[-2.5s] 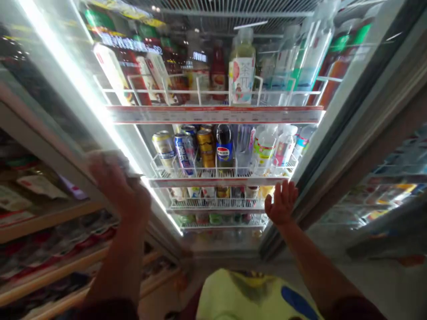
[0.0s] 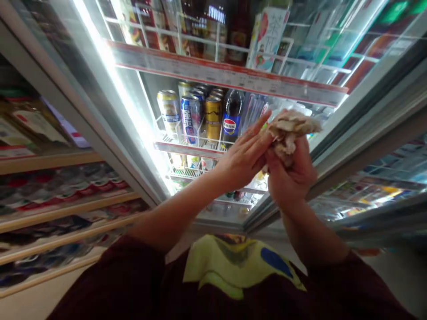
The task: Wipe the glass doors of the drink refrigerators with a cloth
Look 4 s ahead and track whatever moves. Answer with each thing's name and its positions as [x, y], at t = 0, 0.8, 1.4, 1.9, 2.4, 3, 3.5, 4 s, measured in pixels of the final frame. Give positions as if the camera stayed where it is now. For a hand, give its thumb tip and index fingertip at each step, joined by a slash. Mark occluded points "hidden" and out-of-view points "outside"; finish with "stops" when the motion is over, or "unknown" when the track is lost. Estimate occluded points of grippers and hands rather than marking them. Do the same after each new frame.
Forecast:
crumpled off-white cleaning cloth: hidden [319, 107] [220, 167] [220, 150] [214, 131] [210, 120] [227, 177] hidden
left hand: [266, 154]/[275, 134] [183, 143]/[174, 120] [186, 154]/[181, 134] [186, 157]/[181, 139] [186, 156]/[182, 139] [187, 156]/[184, 139] [187, 155]/[181, 137] [200, 158]/[198, 144]

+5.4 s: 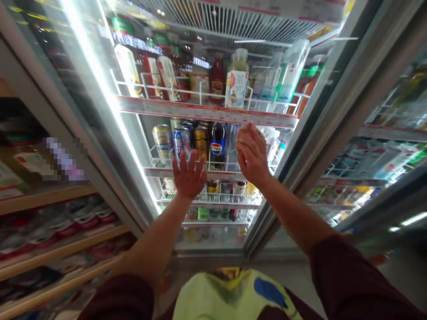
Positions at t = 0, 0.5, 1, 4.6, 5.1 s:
crumpled off-white cleaning cloth: [247, 135] [192, 64] [171, 94] hidden [212, 72]
left hand: [206, 171]/[205, 156] [207, 172]/[207, 157] [200, 163]/[189, 142] unknown
right hand: [249, 140]/[240, 134] [206, 51]/[198, 45] [171, 117]/[155, 97] [267, 83]/[262, 54] [268, 87]/[264, 55]

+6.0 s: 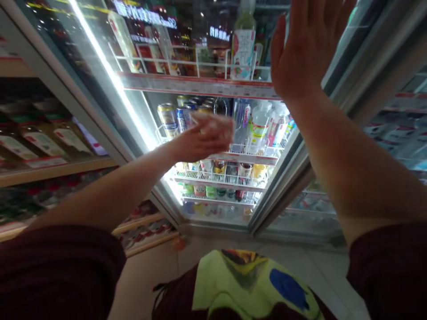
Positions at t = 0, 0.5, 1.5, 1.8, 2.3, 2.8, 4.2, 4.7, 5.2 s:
crumpled off-white cleaning cloth: [213, 124] [221, 122] [216, 88] [196, 73] [188, 125] [183, 155] hidden [79, 10] [147, 89]
left hand: [212, 140]/[220, 136] [215, 132]/[213, 119] [215, 118]/[229, 108] [210, 112]/[220, 97] unknown
right hand: [289, 18]/outside [283, 20]/outside [278, 30]/outside [283, 23]/outside stops

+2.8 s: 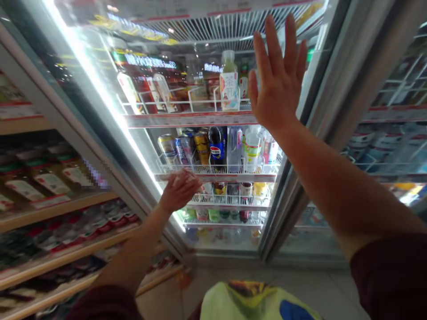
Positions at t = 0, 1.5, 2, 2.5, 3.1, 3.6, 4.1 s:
crumpled off-white cleaning cloth: [183, 180] hidden [96, 80] [149, 128] [141, 113] [181, 171] [209, 166]
right hand: [256, 74]/[256, 33] [255, 72]/[258, 34] [256, 72]/[260, 34] [257, 71]/[259, 33] [255, 71]/[261, 39] [256, 70]/[258, 46] [255, 71]/[258, 44]

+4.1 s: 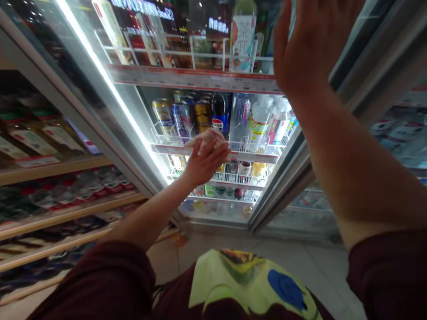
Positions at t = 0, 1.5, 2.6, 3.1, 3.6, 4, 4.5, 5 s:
crumpled off-white cleaning cloth: [208, 140] [203, 135] [190, 126] [133, 106] [97, 108] [167, 72] outside [309, 48]
left hand: [217, 153]/[221, 140] [216, 148]/[217, 125] [202, 147]/[205, 124] [154, 132]/[139, 103] [112, 125]/[72, 86] [145, 129]/[117, 93] [168, 130]/[144, 103] [168, 129]/[146, 104]

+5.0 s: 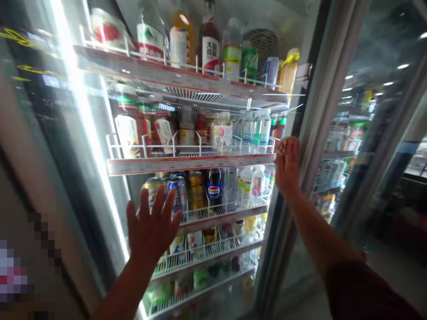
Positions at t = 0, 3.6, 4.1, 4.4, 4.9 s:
crumpled off-white cleaning cloth: [282, 149] [207, 156] [204, 156] [248, 105] [255, 141]
right hand: [274, 166]/[284, 147] [217, 156]/[206, 141] [221, 152]/[210, 144] [238, 128]/[234, 106] [242, 159]/[244, 138]

